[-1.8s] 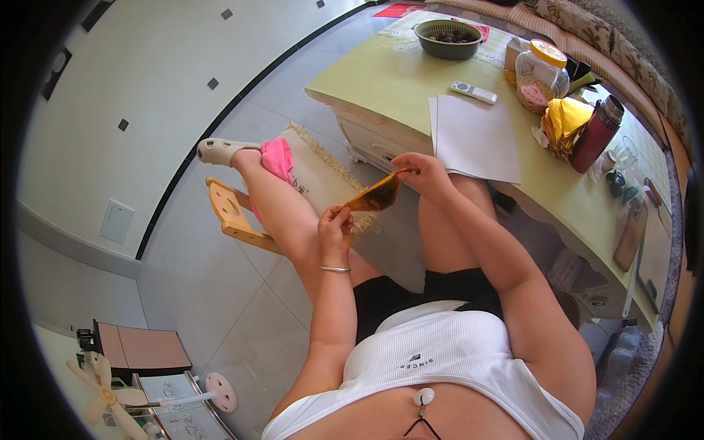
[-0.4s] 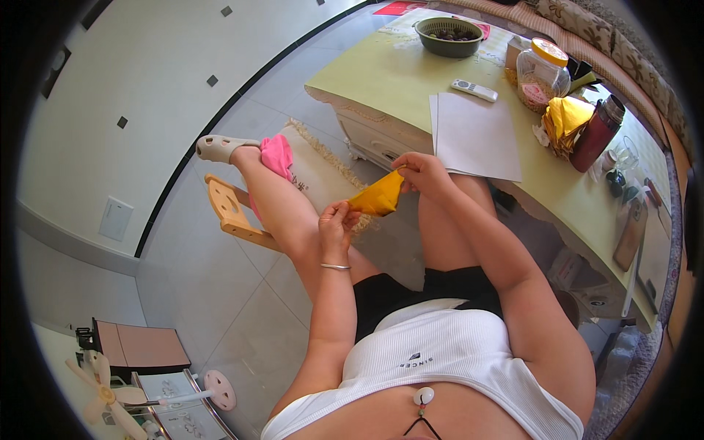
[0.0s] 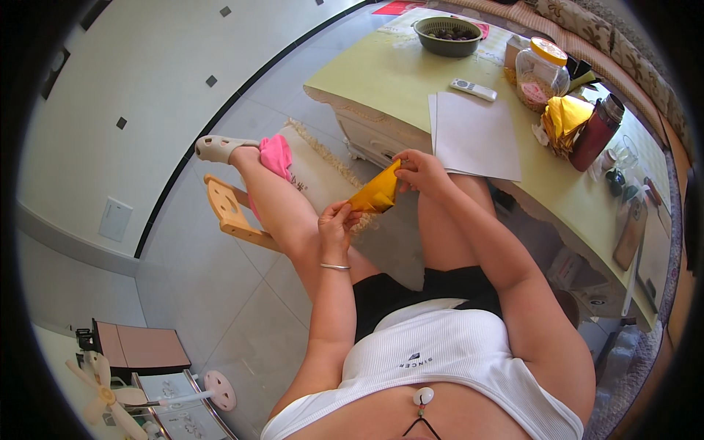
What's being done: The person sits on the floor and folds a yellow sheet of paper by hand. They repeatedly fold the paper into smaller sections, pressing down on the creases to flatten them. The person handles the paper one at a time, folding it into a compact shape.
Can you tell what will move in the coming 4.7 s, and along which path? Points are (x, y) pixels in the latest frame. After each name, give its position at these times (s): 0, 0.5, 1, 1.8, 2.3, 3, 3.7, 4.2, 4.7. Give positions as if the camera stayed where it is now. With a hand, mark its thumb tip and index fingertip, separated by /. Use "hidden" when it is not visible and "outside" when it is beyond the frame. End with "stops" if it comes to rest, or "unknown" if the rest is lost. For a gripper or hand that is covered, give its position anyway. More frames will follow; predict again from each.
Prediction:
folded gold foil paper: (377, 191) (379, 193) (379, 191) (377, 185) (377, 182) (376, 175) (371, 177) (388, 183) (392, 184)
left hand: (346, 204)/(346, 201) (347, 205)/(348, 202) (349, 206)/(349, 203) (349, 204)/(348, 202) (358, 205)/(357, 204) (369, 207)/(369, 205) (371, 209)/(370, 206) (374, 211)/(373, 210) (378, 212)/(377, 211)
right hand: (397, 171)/(394, 164) (396, 171)/(394, 176) (392, 169)/(393, 176) (391, 192)/(395, 193) (393, 191)/(396, 191) (388, 204)/(394, 200) (390, 191)/(391, 186) (394, 167)/(393, 156) (395, 166)/(394, 157)

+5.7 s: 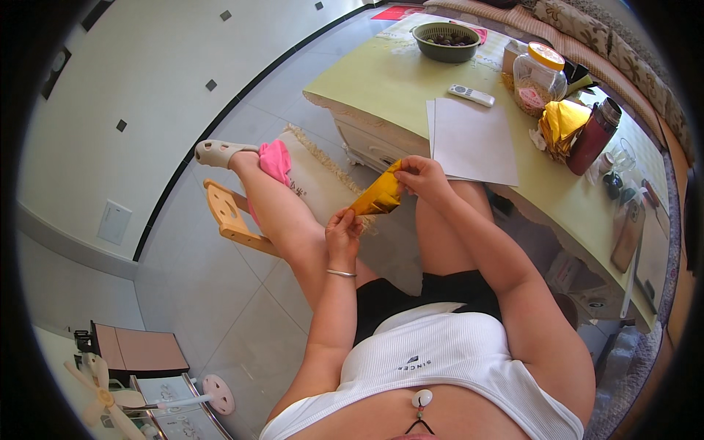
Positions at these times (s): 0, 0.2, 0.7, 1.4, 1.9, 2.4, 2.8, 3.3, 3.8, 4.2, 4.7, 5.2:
folded gold foil paper: (378, 195) (377, 195) (378, 194) (378, 196) (379, 197) (377, 195) (377, 194) (376, 196) (376, 197) (376, 189) (382, 200) (364, 185)
left hand: (348, 210)/(346, 209) (346, 210)/(346, 208) (346, 210)/(346, 209) (344, 210)/(346, 208) (343, 210)/(346, 208) (342, 210)/(345, 208) (343, 210)/(345, 208) (340, 209)/(342, 208) (340, 210)/(341, 209) (344, 210)/(344, 206) (358, 211)/(359, 208) (334, 212)/(334, 210)
right hand: (395, 174)/(396, 175) (394, 174)/(394, 175) (394, 171)/(394, 174) (395, 169)/(395, 175) (395, 168)/(395, 173) (395, 169)/(394, 174) (396, 168)/(394, 173) (396, 169)/(394, 173) (396, 170)/(394, 175) (397, 172)/(395, 153) (387, 195)/(390, 195) (398, 170)/(399, 152)

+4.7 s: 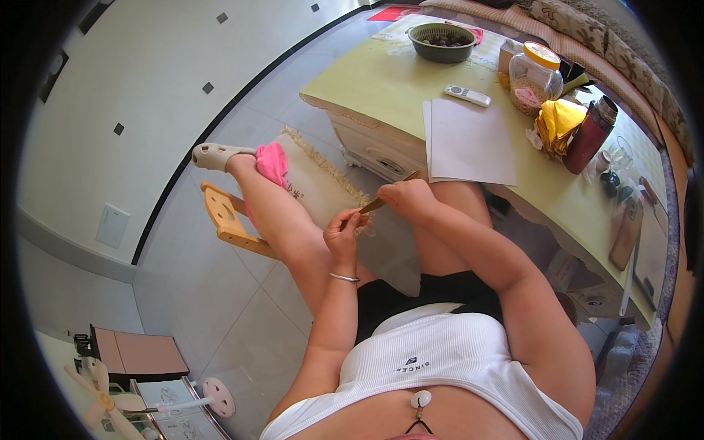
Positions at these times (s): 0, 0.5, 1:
folded gold foil paper: (380, 201) (361, 186) (374, 193)
left hand: (355, 213)/(356, 209) (331, 214)/(332, 212) (342, 213)/(342, 211)
right hand: (384, 197)/(387, 196) (395, 171)/(396, 153) (390, 171)/(389, 172)

